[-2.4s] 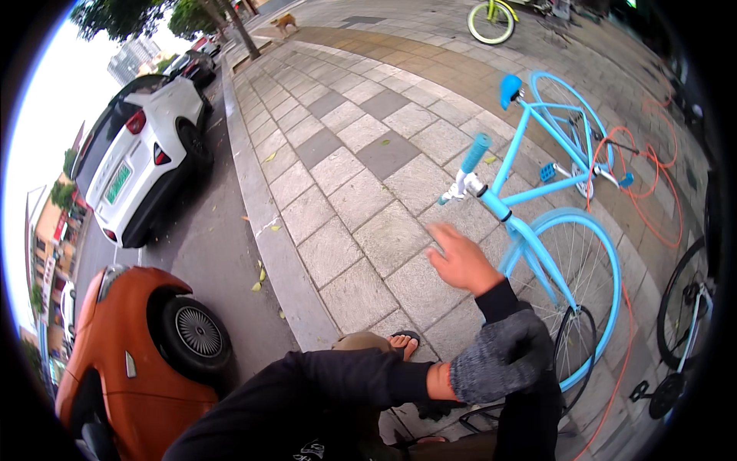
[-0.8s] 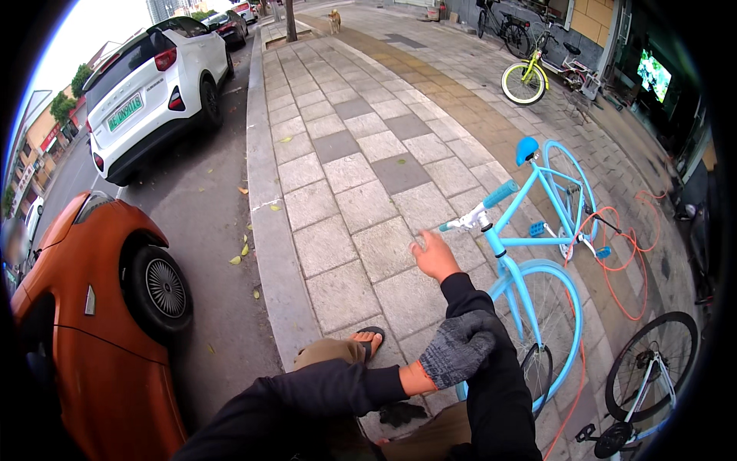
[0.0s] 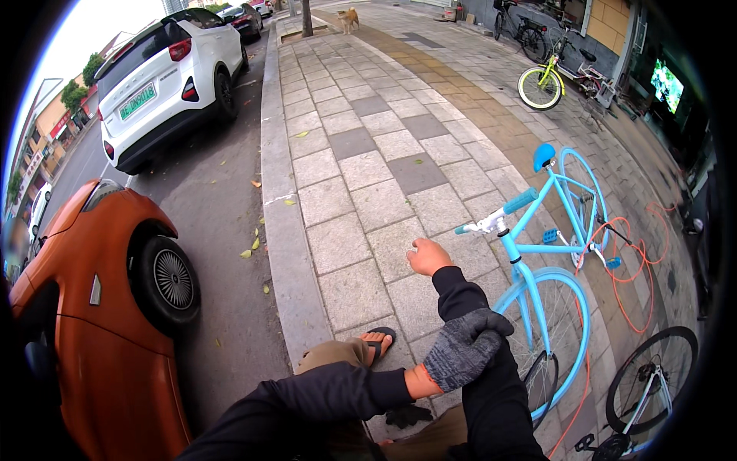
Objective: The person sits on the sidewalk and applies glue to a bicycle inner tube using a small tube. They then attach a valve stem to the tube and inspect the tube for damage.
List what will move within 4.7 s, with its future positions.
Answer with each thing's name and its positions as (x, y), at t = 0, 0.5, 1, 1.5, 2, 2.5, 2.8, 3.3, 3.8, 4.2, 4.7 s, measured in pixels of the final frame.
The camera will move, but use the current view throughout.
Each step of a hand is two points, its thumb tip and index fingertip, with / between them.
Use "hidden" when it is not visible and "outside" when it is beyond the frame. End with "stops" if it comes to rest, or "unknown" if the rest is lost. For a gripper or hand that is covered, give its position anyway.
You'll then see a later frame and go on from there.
left hand: (493, 334)/(506, 329) (495, 330)/(508, 325) (496, 338)/(508, 331) (501, 337)/(509, 327) (496, 328)/(505, 324) (473, 407)/(474, 400) (464, 410)/(469, 405) (456, 421)/(463, 413) (457, 418)/(458, 416) (464, 419)/(468, 414) (460, 422)/(464, 419)
right hand: (408, 255)/(414, 252) (412, 259)/(415, 257) (417, 261)/(420, 260) (418, 238)/(424, 228) (419, 217)/(427, 209) (417, 177)/(425, 160) (403, 209)/(409, 201) (405, 208)/(410, 198) (405, 233)/(409, 230) (399, 242)/(401, 238) (391, 244)/(394, 239)

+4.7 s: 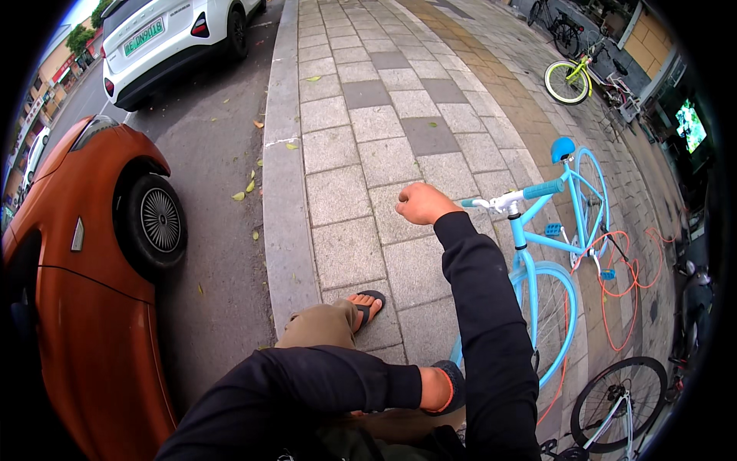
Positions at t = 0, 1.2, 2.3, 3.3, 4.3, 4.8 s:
left hand: (439, 404)/(442, 400) (437, 398)/(437, 397) (451, 374)/(454, 370) (495, 319)/(505, 304) (514, 326)/(505, 323) (514, 329)/(508, 326)
right hand: (401, 206)/(404, 201) (390, 204)/(397, 192) (404, 278)/(407, 280) (494, 323)/(488, 307) (510, 332)/(519, 329) (508, 338)/(524, 328)

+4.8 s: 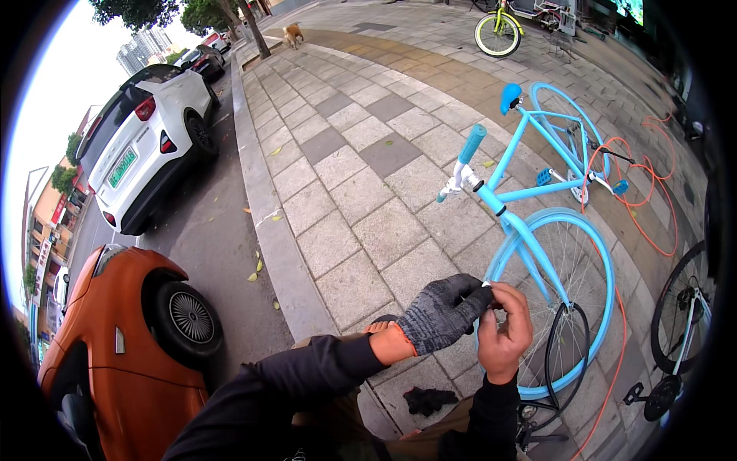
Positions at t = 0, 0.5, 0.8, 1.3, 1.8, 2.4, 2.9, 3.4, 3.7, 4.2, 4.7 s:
small round tire patch on clear film: (487, 285) (467, 286) (472, 295) (474, 294) (473, 302) (475, 312) (478, 313) (478, 311) (480, 313) (484, 315) (480, 321)
left hand: (487, 298)/(485, 296) (455, 303)/(466, 286) (448, 307)/(469, 283) (460, 302)/(470, 289) (462, 308)/(473, 293) (469, 308)/(479, 297) (470, 311)/(481, 298) (461, 315)/(484, 293) (467, 316)/(483, 297) (474, 315)/(477, 311) (474, 314)/(475, 313)
right hand: (487, 310)/(496, 293) (471, 307)/(483, 289) (470, 314)/(489, 292) (469, 310)/(483, 293) (473, 314)/(480, 302) (470, 326)/(483, 307) (476, 324)/(485, 311) (483, 317)/(488, 309) (484, 315)/(490, 309) (487, 315)/(486, 312) (482, 321)/(483, 315)

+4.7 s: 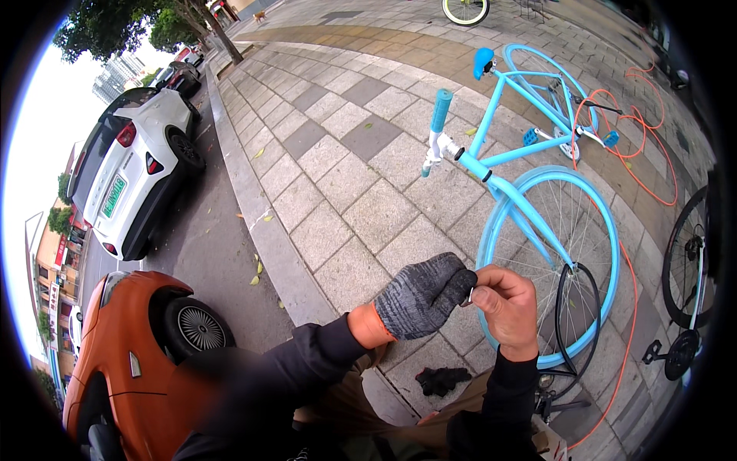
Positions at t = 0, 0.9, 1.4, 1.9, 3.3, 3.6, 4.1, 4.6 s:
small round tire patch on clear film: (470, 294) (471, 281) (474, 284) (473, 285) (481, 284) (482, 286) (480, 292) (489, 286)
left hand: (462, 287)/(463, 286) (461, 275)/(461, 286) (464, 273)/(465, 285) (455, 292)/(461, 290) (468, 310)/(469, 293) (470, 312)/(473, 297) (471, 300)/(475, 291) (483, 293)/(482, 293)
right hand: (472, 294)/(473, 288) (477, 292)/(477, 286) (477, 297)/(481, 291) (477, 305)/(481, 300) (494, 288)/(480, 288) (493, 289)/(481, 289) (485, 296)/(486, 291) (495, 290)/(495, 291)

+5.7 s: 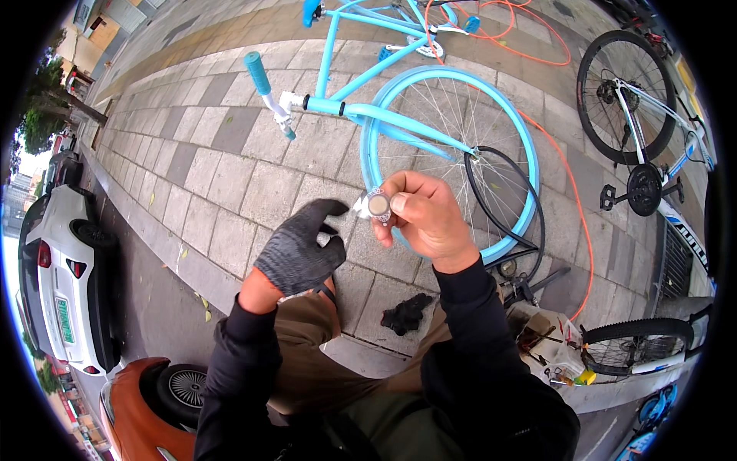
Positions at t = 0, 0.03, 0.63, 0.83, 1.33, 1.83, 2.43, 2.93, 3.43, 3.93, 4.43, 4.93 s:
black bicycle inner tube: (539, 210) (539, 210) (539, 210) (539, 210) (539, 210) (547, 234) (561, 194) (436, 228) (401, 277) (406, 264) (417, 258) (417, 251)
small round tire patch on clear film: (378, 205) (378, 206) (363, 206) (358, 190) (406, 164) (517, 251) (508, 226) (414, 355) (411, 249) (402, 234) (416, 217) (419, 282)
left hand: (339, 232)/(345, 217) (341, 230)/(346, 212) (342, 195)/(353, 195) (337, 182)/(348, 181) (348, 165)/(368, 170) (437, 210)/(438, 215) (432, 234)/(432, 231) (405, 339)/(415, 314) (367, 343)/(378, 339) (370, 322)/(376, 314) (380, 316)/(388, 311) (376, 320)/(386, 317)
right hand: (396, 199)/(385, 203) (394, 201)/(384, 206) (376, 203)/(364, 201) (373, 194)/(361, 190) (426, 168)/(414, 180) (528, 247)/(519, 249) (516, 229)/(512, 227) (419, 361)/(420, 352) (420, 251)/(411, 252) (415, 236)/(404, 236) (430, 218)/(417, 218) (431, 283)/(430, 279)

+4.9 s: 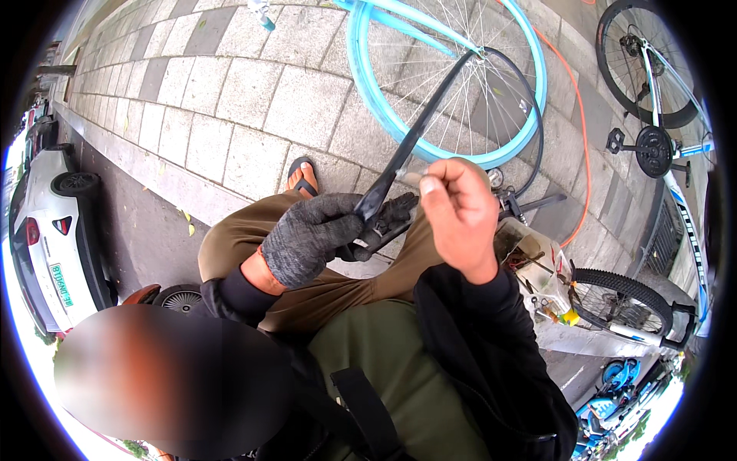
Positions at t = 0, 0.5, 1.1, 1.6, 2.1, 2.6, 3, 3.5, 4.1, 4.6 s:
black bicycle inner tube: (409, 141) (407, 130) (415, 116) (401, 120) (401, 126) (400, 126) (397, 128) (398, 130) (406, 128) (404, 127)
small round tire patch on clear film: (410, 179) (413, 185) (407, 190) (412, 192) (402, 182) (383, 191) (379, 195) (378, 197) (365, 196) hidden
left hand: (357, 222)/(369, 219) (360, 214)/(381, 208) (371, 213)/(389, 198) (370, 208)/(391, 193) (366, 209)/(389, 196) (368, 212)/(383, 193) (367, 215)/(383, 194) (367, 219)/(381, 196) (351, 214)/(367, 207) (354, 210)/(355, 215)
right hand: (425, 181)/(424, 176) (433, 194)/(424, 186) (418, 200)/(417, 188) (420, 199)/(422, 189) (410, 205)/(415, 194) (398, 206)/(394, 199) (394, 210)/(390, 203) (393, 211)/(388, 204) (379, 188)/(371, 203) (358, 199)/(359, 200)

